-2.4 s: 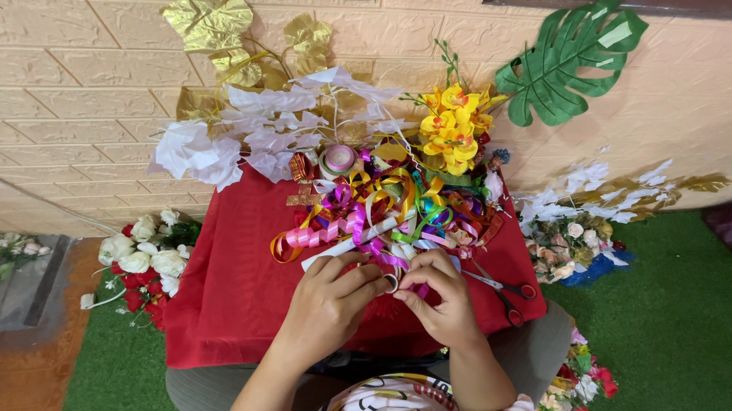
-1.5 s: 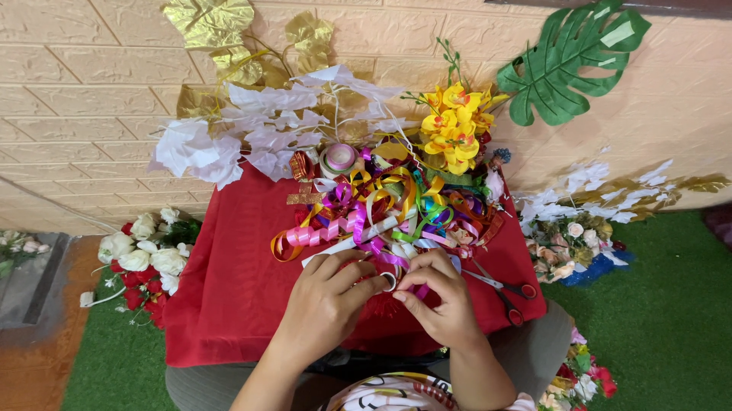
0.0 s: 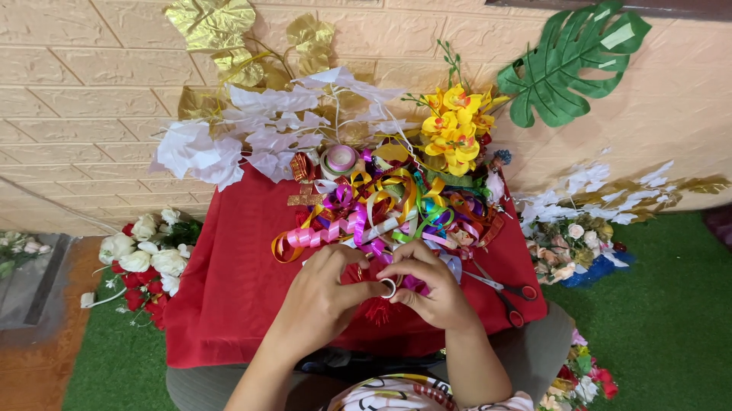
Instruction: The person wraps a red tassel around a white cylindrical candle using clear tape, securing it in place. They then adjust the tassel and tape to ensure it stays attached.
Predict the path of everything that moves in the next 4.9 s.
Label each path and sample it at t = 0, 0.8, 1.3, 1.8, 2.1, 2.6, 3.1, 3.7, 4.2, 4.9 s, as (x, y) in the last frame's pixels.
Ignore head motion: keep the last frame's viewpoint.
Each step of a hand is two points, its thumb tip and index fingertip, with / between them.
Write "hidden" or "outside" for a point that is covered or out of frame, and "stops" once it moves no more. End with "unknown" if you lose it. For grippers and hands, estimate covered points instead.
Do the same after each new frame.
white candle with pink glitter band and red tassel: (383, 290) (381, 288) (379, 285) (380, 282) (372, 277) (371, 267) (337, 262) (370, 271) (371, 265) (374, 265)
left hand: (366, 289)/(384, 285) (384, 298)/(380, 285) (377, 293)/(376, 283) (379, 290)/(378, 279) (370, 282)/(370, 276) (374, 271)/(368, 270) (341, 268)/(335, 264) (377, 277)/(368, 275) (373, 271)/(368, 264) (378, 271)/(373, 261)
right hand: (391, 298)/(380, 276) (391, 298)/(384, 275) (389, 291)/(383, 273) (391, 289)/(387, 270) (440, 271)/(434, 257) (509, 264)/(505, 254) (481, 266)/(476, 263) (415, 254)/(418, 253) (416, 253)/(420, 253) (398, 282)/(404, 274)

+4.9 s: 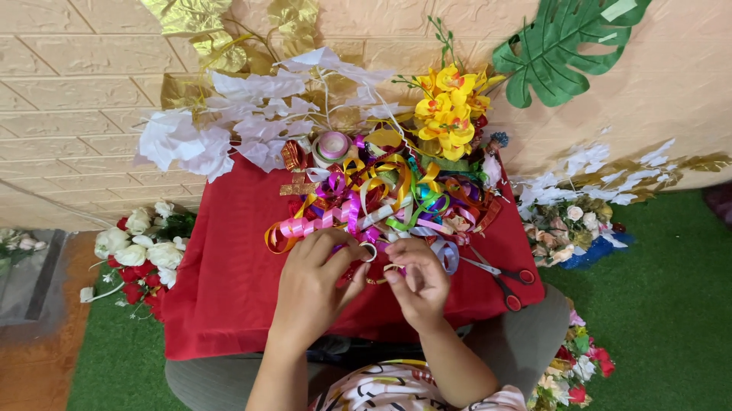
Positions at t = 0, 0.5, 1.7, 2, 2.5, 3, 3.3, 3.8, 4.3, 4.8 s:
small piece of tape: (392, 267) (392, 264) (422, 249) (416, 248) (412, 259) (459, 268) (397, 269) (385, 267) (378, 262) (376, 261)
right hand: (390, 272)/(395, 264) (378, 275)/(393, 260) (387, 277)/(425, 251) (385, 272)/(417, 249) (387, 284)/(415, 261) (464, 270)/(454, 265) (399, 269)/(399, 264) (389, 263)/(389, 262) (382, 261)/(385, 257) (383, 260)/(385, 257)

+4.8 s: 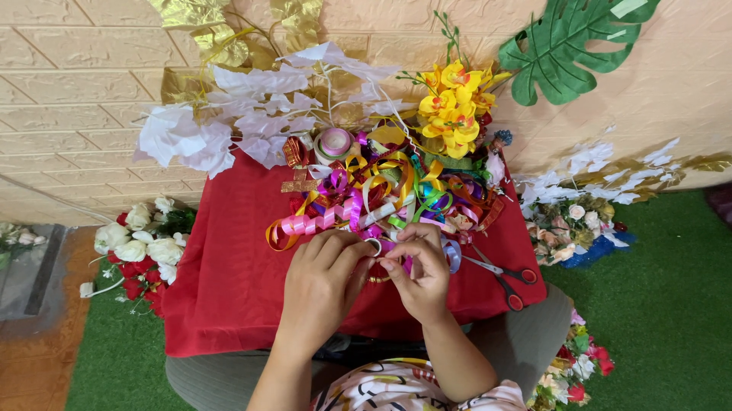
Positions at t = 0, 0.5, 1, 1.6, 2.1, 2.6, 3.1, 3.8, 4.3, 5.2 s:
white candle with pink glitter band and red tassel: (369, 251) (372, 251) (372, 252) (375, 255) (374, 257) (374, 261) (375, 269) (372, 271) (377, 269) (341, 247)
left hand: (372, 258)/(372, 247) (374, 258)/(373, 249) (374, 260)/(373, 249) (379, 263)/(376, 253) (376, 265)/(374, 256) (376, 269)/(374, 260) (377, 278)/(378, 268) (371, 280)/(371, 270) (375, 279)/(376, 269) (367, 256)/(354, 253)
right hand: (387, 259)/(388, 256) (387, 259)/(386, 257) (386, 257)/(387, 257) (394, 257)/(391, 253) (391, 254)/(391, 251) (393, 258)/(390, 255) (391, 264)/(385, 253) (374, 282)/(368, 258) (387, 271)/(371, 259) (386, 248)/(375, 228)

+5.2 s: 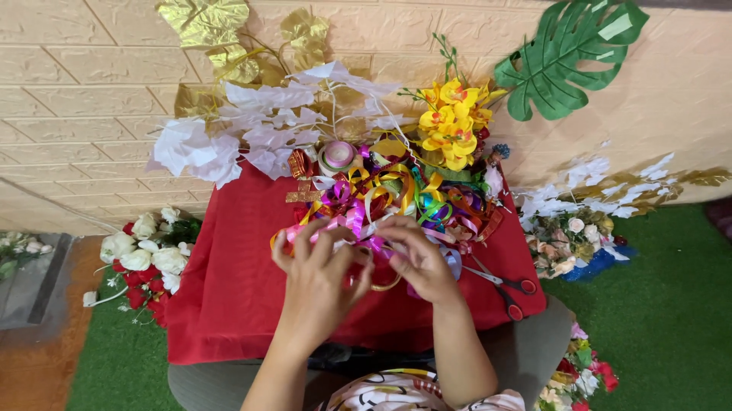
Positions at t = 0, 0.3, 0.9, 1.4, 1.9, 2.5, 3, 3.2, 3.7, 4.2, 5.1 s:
white candle with pink glitter band and red tassel: (347, 253) (334, 237) (347, 235) (356, 246) (366, 252) (370, 257) (371, 256) (373, 255) (373, 260) (387, 268) (387, 261)
left hand: (371, 262)/(359, 259) (337, 238)/(328, 238) (336, 216)/(344, 207) (303, 251)/(308, 225) (350, 284)/(339, 253) (364, 287)/(354, 262) (366, 284)/(364, 265) (366, 283)/(363, 267) (365, 286)/(356, 274) (366, 292)/(353, 289) (364, 293)/(351, 290)
right hand: (390, 255)/(379, 235) (387, 254)/(385, 228) (344, 270)/(352, 247) (353, 270)/(359, 252) (362, 270)/(362, 263) (367, 278)/(360, 261) (368, 277)/(361, 259) (370, 279)/(365, 254) (370, 278)/(367, 256) (407, 254)/(404, 241) (427, 262)/(421, 252)

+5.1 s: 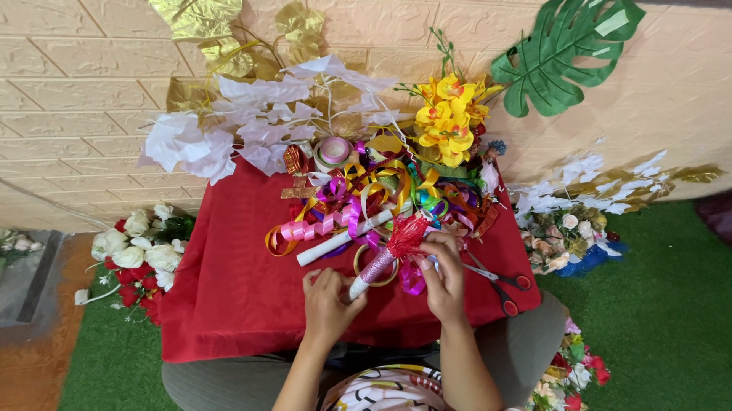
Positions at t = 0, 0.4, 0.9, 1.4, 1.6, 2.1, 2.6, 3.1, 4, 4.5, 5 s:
white candle with pink glitter band and red tassel: (384, 259) (386, 258) (387, 261) (381, 260) (376, 259) (368, 279) (313, 253) (294, 263) (283, 240) (287, 242) (267, 246)
left hand: (361, 291)/(348, 288) (361, 290)/(348, 288) (362, 292)/(347, 290) (357, 290)/(340, 291) (352, 289)/(334, 292) (332, 294)/(321, 294) (292, 255)/(229, 266) (305, 272)/(284, 245) (301, 243)/(278, 236) (307, 241)/(279, 236) (281, 250)/(265, 245)
right hand: (424, 260)/(418, 250) (427, 278)/(404, 270) (410, 258)/(419, 244) (401, 261)/(400, 257) (411, 273)/(406, 264) (440, 248)/(430, 239) (399, 260)/(390, 241) (387, 273)/(378, 255) (364, 301)/(356, 287) (354, 307)/(346, 279) (355, 299)/(356, 275)

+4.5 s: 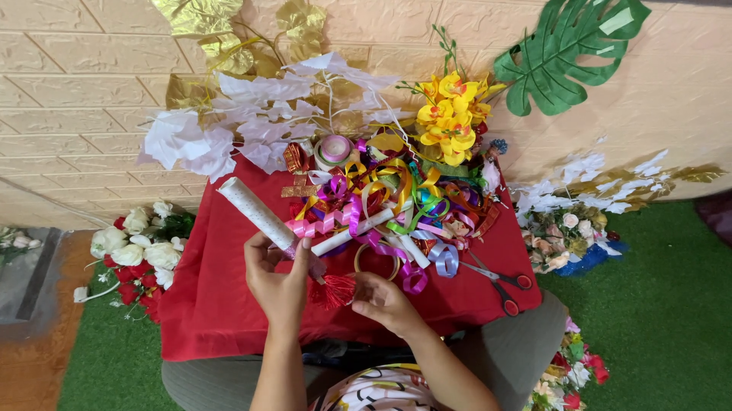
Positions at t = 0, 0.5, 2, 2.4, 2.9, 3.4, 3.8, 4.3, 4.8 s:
white candle with pink glitter band and red tassel: (286, 240) (265, 245) (326, 283) (341, 288) (386, 319) (387, 332) (377, 324) (379, 320) (383, 327)
left hand: (306, 239)/(278, 234) (280, 248)/(264, 243) (320, 293)/(322, 275) (334, 311)/(336, 275) (351, 316)/(364, 290) (384, 308)/(420, 332) (375, 301)/(395, 322) (379, 306)/(394, 320) (381, 309)/(398, 326)
right hand: (353, 305)/(346, 278) (354, 298)/(355, 273) (413, 262)/(410, 240) (421, 261)/(421, 238) (452, 269)/(443, 253) (434, 277)/(422, 266) (424, 263)/(425, 260) (412, 264)/(412, 258) (421, 265)/(419, 262)

